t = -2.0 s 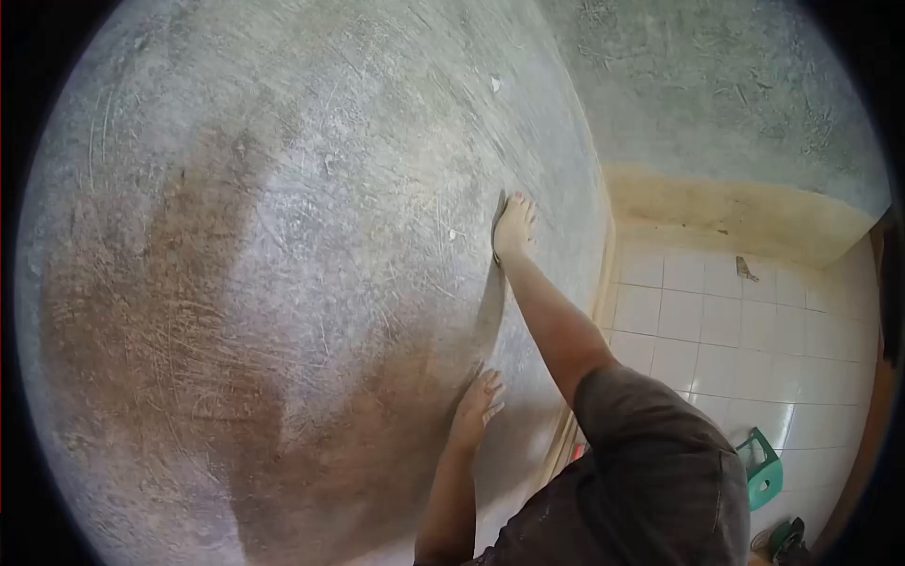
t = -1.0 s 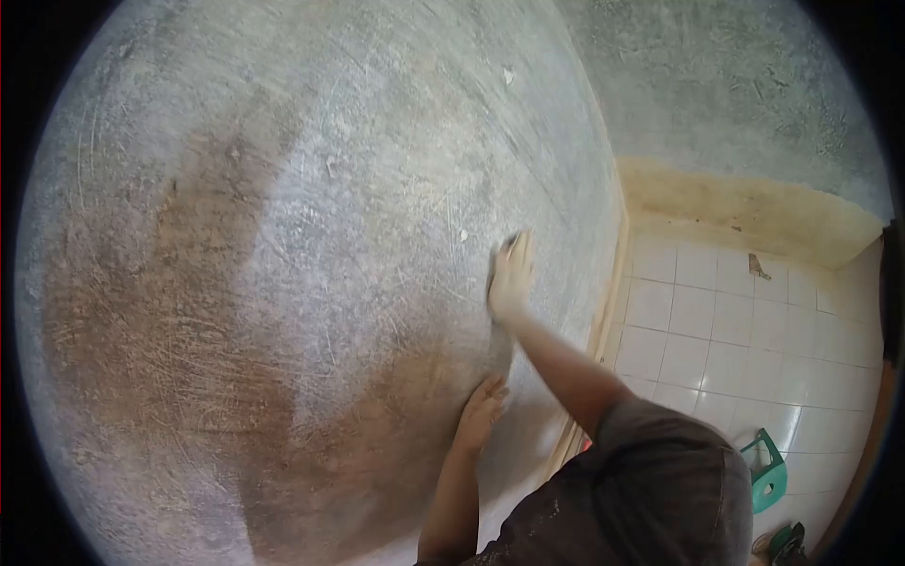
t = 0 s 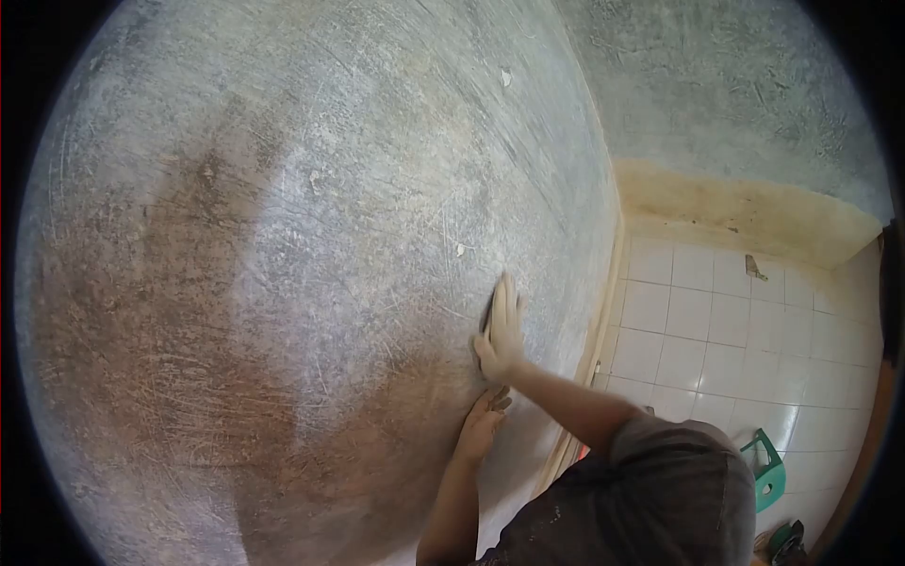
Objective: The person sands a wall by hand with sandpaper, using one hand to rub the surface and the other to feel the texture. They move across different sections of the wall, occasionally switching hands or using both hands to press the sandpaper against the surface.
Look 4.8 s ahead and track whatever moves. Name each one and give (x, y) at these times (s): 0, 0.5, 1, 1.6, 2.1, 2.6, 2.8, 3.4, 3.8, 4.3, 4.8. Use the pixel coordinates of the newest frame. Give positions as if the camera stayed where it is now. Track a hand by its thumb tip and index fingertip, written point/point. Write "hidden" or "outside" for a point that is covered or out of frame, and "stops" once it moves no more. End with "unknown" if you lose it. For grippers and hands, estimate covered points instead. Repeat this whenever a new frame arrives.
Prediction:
folded beige sandpaper: (503, 303) (495, 252) (527, 284) (525, 281) (510, 274) (523, 283) (510, 274) (531, 275) (519, 272) (512, 270) (534, 252)
left hand: (499, 413)/(499, 387) (501, 418)/(501, 389) (505, 410)/(506, 381) (510, 402)/(513, 373) (509, 401)/(511, 373) (509, 411)/(510, 383) (507, 410)/(507, 381) (504, 403)/(503, 372) (510, 398)/(508, 368) (496, 409)/(497, 374) (493, 410)/(493, 376)
right hand: (478, 325)/(502, 280) (471, 284)/(497, 228) (510, 297)/(528, 266) (503, 300)/(520, 256) (483, 294)/(506, 246) (498, 304)/(512, 263) (471, 288)/(488, 262) (503, 273)/(519, 265) (484, 283)/(509, 242) (474, 285)/(497, 252) (505, 242)/(523, 225)

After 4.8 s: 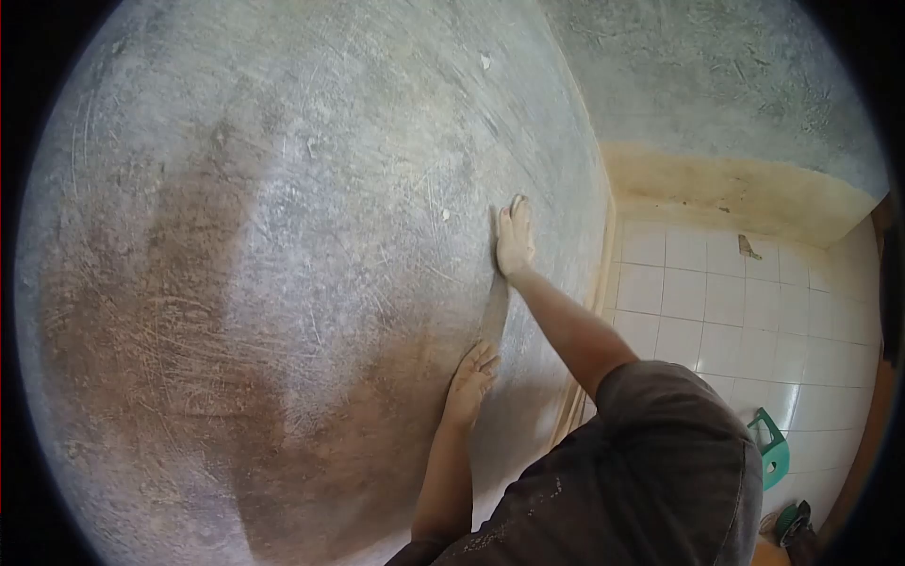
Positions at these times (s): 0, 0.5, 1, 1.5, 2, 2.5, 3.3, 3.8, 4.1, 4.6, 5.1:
folded beige sandpaper: (519, 222) (455, 202) (323, 284) (143, 409) (139, 535) outside outside hidden hidden outside (97, 431)
left hand: (485, 375)/(484, 343) (474, 382)/(473, 349) (442, 436)/(437, 396) (359, 559)/(332, 516) outside/(329, 558) outside outside outside outside outside (295, 538)/outside
right hand: (490, 212)/(508, 198) (418, 228)/(439, 169) (300, 365)/(282, 256) (168, 463)/(113, 377) (202, 556)/(171, 562) outside outside outside outside outside (136, 458)/(106, 445)

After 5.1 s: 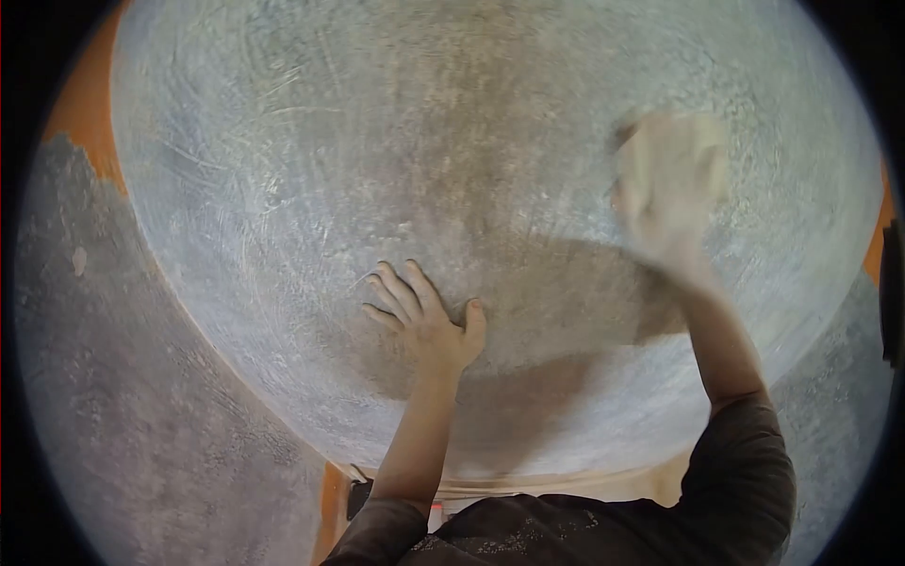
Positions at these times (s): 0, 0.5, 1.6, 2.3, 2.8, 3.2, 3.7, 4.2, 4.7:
folded beige sandpaper: (670, 167) (726, 269) (713, 391) (701, 402) (684, 410) (686, 409) (707, 388) (710, 388) (731, 367)
left hand: (468, 298)/(399, 264) (565, 339)/(551, 284) (657, 400)/(661, 381) (647, 407)/(654, 392) (645, 409)/(651, 395) (649, 407)/(651, 392) (650, 406)/(651, 393) (651, 402)/(650, 391) (639, 399)/(643, 382)
right hand: (629, 183)/(629, 142) (678, 280)/(702, 247) (714, 370)/(717, 379) (701, 384)/(710, 387) (685, 395)/(691, 407) (688, 393)/(691, 406) (698, 371)/(710, 378) (689, 375)/(705, 368) (717, 343)/(732, 340)

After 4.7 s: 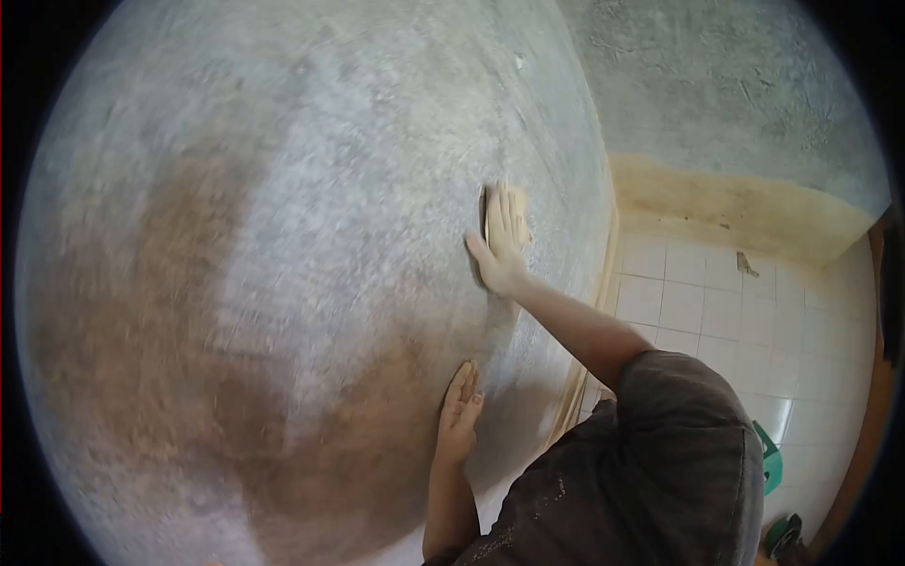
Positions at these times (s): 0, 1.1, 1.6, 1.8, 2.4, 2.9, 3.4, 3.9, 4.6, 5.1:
folded beige sandpaper: (506, 218) (404, 305) (411, 303) (378, 329) (320, 476) (305, 532) outside outside outside outside
left hand: (479, 399)/(468, 367) (437, 490)/(430, 452) (438, 477)/(427, 441) (421, 498)/(397, 463) (383, 500)/(309, 481) (359, 530)/(301, 542) outside outside outside outside
right hand: (454, 248)/(470, 194) (372, 370)/(362, 305) (403, 340)/(401, 282) (365, 368)/(347, 317) (374, 495)/(337, 502) outside outside outside outside outside

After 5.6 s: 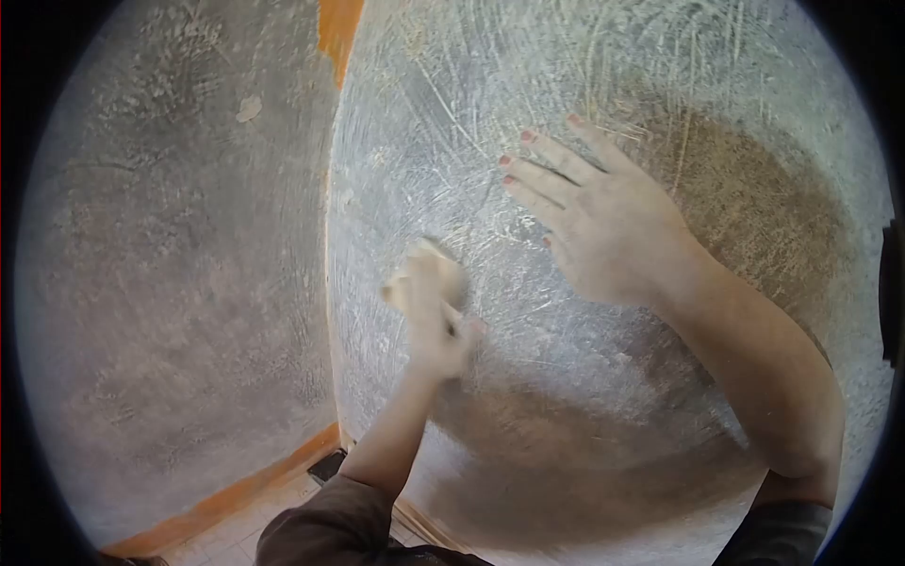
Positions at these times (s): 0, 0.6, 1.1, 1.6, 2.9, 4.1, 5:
folded beige sandpaper: (424, 280) (428, 244) (479, 324) (403, 287) (482, 313) (509, 363) (523, 359)
left hand: (465, 311)/(430, 262) (492, 269)/(432, 213) (515, 359)/(482, 293) (458, 301)/(408, 257) (526, 361)/(509, 298) (524, 377)/(514, 318) (543, 388)/(552, 357)
right hand: (554, 215)/(515, 171) (543, 227)/(508, 178) (544, 254)/(520, 189) (534, 260)/(511, 195) (534, 252)/(511, 186) (541, 251)/(516, 186) (736, 356)/(761, 286)

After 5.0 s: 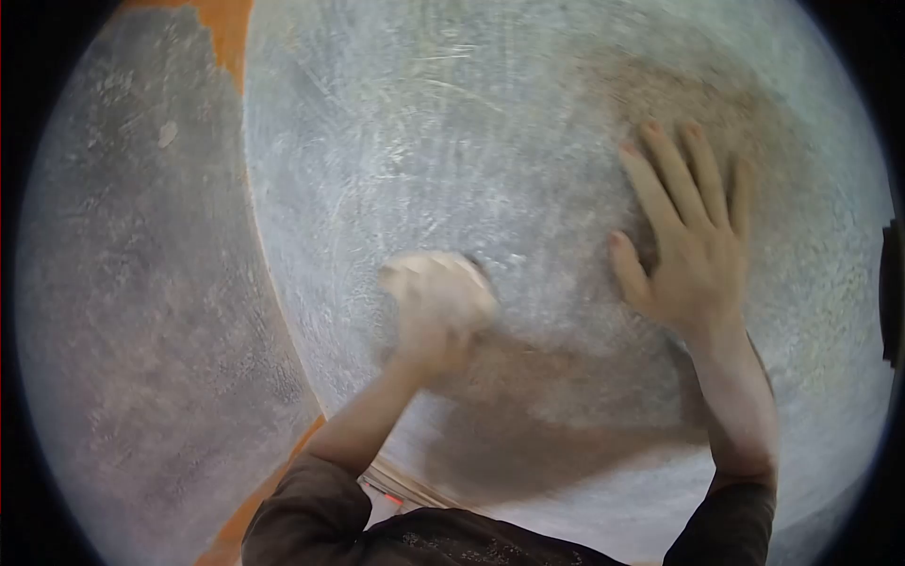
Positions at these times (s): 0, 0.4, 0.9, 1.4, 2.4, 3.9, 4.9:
folded beige sandpaper: (438, 289) (583, 323) (723, 257) (734, 386) (787, 311) (755, 309) (741, 395)
left hand: (465, 313)/(467, 282) (594, 367)/(612, 341) (708, 334)/(738, 317) (733, 370)/(753, 361) (761, 374)/(772, 372) (737, 377)/(751, 360) (735, 399)/(749, 383)
right hand: (632, 227)/(634, 148) (720, 383)/(763, 352) (724, 407)/(754, 383) (740, 440)/(759, 415) (742, 435)/(771, 412) stops

